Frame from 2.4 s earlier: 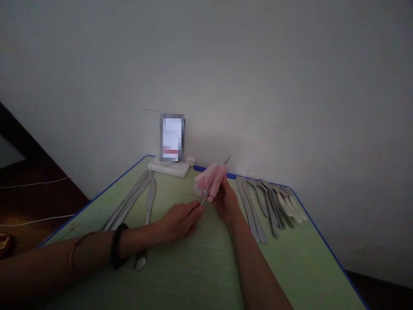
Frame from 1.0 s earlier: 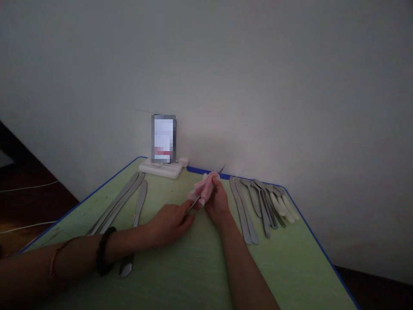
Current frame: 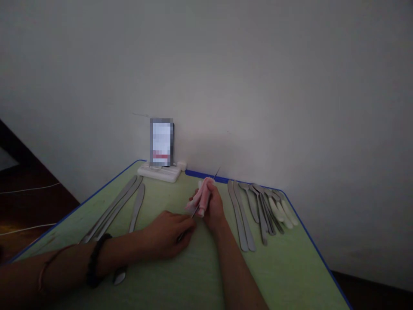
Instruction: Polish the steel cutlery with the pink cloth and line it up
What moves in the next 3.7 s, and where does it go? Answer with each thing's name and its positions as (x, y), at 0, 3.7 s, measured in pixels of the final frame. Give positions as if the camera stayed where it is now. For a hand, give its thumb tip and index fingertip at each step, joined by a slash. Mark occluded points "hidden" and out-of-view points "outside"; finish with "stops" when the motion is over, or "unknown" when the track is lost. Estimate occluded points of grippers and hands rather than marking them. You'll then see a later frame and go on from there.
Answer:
steel table knife: (203, 198) (190, 202)
left hand: (188, 231)/(190, 233) (184, 240)/(178, 239)

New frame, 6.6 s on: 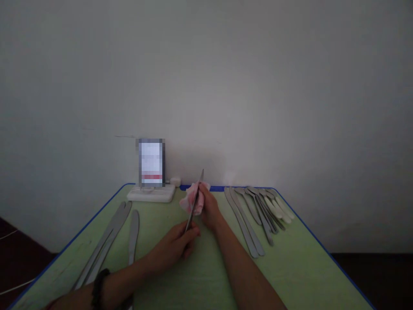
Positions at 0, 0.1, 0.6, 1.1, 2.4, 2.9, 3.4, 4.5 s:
steel table knife: (195, 202) (196, 200) (192, 203) (198, 204) (204, 211) (202, 214) (202, 211) (206, 211)
pink cloth: (194, 198) (196, 196) (194, 194) (200, 193) (207, 192) (202, 192) hidden (209, 195)
left hand: (200, 228)/(196, 236) (197, 224)/(198, 231) (187, 212)/(193, 220) (192, 214)/(193, 236) (203, 247)/(194, 253) (203, 247)/(194, 253) (202, 233)/(194, 245) (201, 235)/(198, 249)
right hand: (200, 183)/(193, 191) (202, 181)/(195, 191) (208, 181)/(194, 185) (202, 183)/(199, 188) (212, 179)/(206, 186) (208, 180)/(201, 187) unknown

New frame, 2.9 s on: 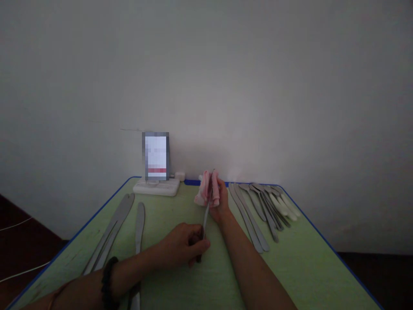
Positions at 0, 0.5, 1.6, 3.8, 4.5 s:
steel table knife: (207, 209) (208, 206) (212, 206) (204, 200) (222, 179)
pink cloth: (208, 188) hidden (215, 190) (202, 194) (224, 168)
left hand: (208, 242)/(200, 246) (208, 228)/(200, 239) (207, 229)/(203, 243) (206, 221)/(193, 244) (202, 226)/(203, 220)

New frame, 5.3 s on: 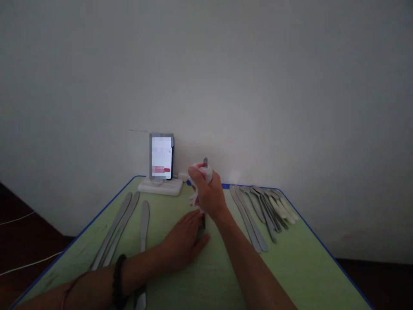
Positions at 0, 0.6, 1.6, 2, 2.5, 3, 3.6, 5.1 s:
steel table knife: (204, 196) (212, 192) (214, 191) (206, 193) (214, 192) (210, 192) (215, 191) (209, 191)
pink cloth: (200, 179) (214, 174) (220, 173) (205, 187) (218, 174) (210, 179) (220, 173) (207, 193)
right hand: (190, 165)/(191, 173) (204, 152)/(203, 159) (215, 150)/(215, 169) (198, 169)/(198, 180) (208, 151)/(209, 169) (204, 165)/(204, 177) (209, 152)/(212, 171) (203, 174)/(203, 188)

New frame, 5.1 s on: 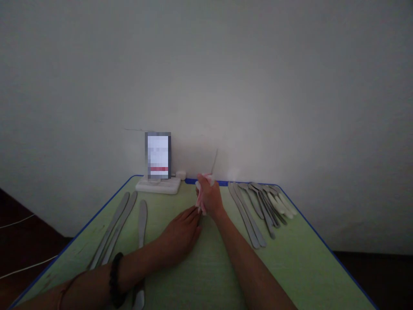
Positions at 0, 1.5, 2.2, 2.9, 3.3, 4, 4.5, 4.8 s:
steel table knife: (206, 189) (215, 181) (194, 180) (197, 189) (197, 191) (197, 198) stops
pink cloth: (203, 190) (210, 180) (190, 193) (194, 189) (195, 198) stops
left hand: (201, 226)/(204, 215) (202, 223)/(204, 222) (197, 207)/(193, 224) (204, 217)/(199, 231) (207, 221)/(199, 237) (211, 233)/(199, 247) stops
right hand: (199, 172)/(200, 186) (208, 157)/(209, 171) (189, 171)/(187, 187) (199, 166)/(193, 184) (198, 183)/(186, 194) (199, 184)/(187, 188) (195, 184)/(185, 191) (194, 184)/(185, 191)

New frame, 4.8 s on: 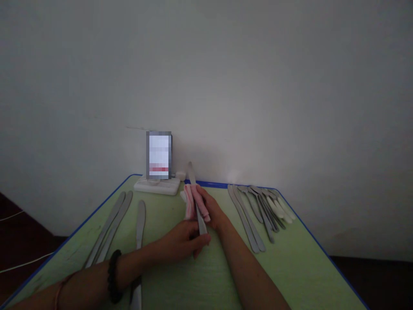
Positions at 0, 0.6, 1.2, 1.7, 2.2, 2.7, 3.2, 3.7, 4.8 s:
steel table knife: (196, 200) (196, 201) (196, 200) (197, 200) (198, 196) (213, 180) (216, 177) (211, 177) (210, 179)
pink cloth: (195, 202) (194, 202) (195, 202) (196, 202) (197, 200) (207, 185) (209, 183) (205, 184) (205, 187)
left hand: (212, 236)/(200, 251) (210, 236)/(199, 250) (210, 237)/(198, 251) (208, 238)/(197, 252) (207, 230)/(200, 242) (203, 210)/(201, 237) (201, 208)/(194, 227) (201, 210)/(194, 230) (201, 211)/(196, 233)
right hand: (195, 185)/(186, 192) (195, 185)/(186, 192) (196, 184)/(187, 190) (196, 185)/(187, 191) (198, 182)/(186, 191) (213, 164)/(206, 170) (210, 168)/(205, 169) (206, 171)/(200, 170) (203, 172)/(199, 173)

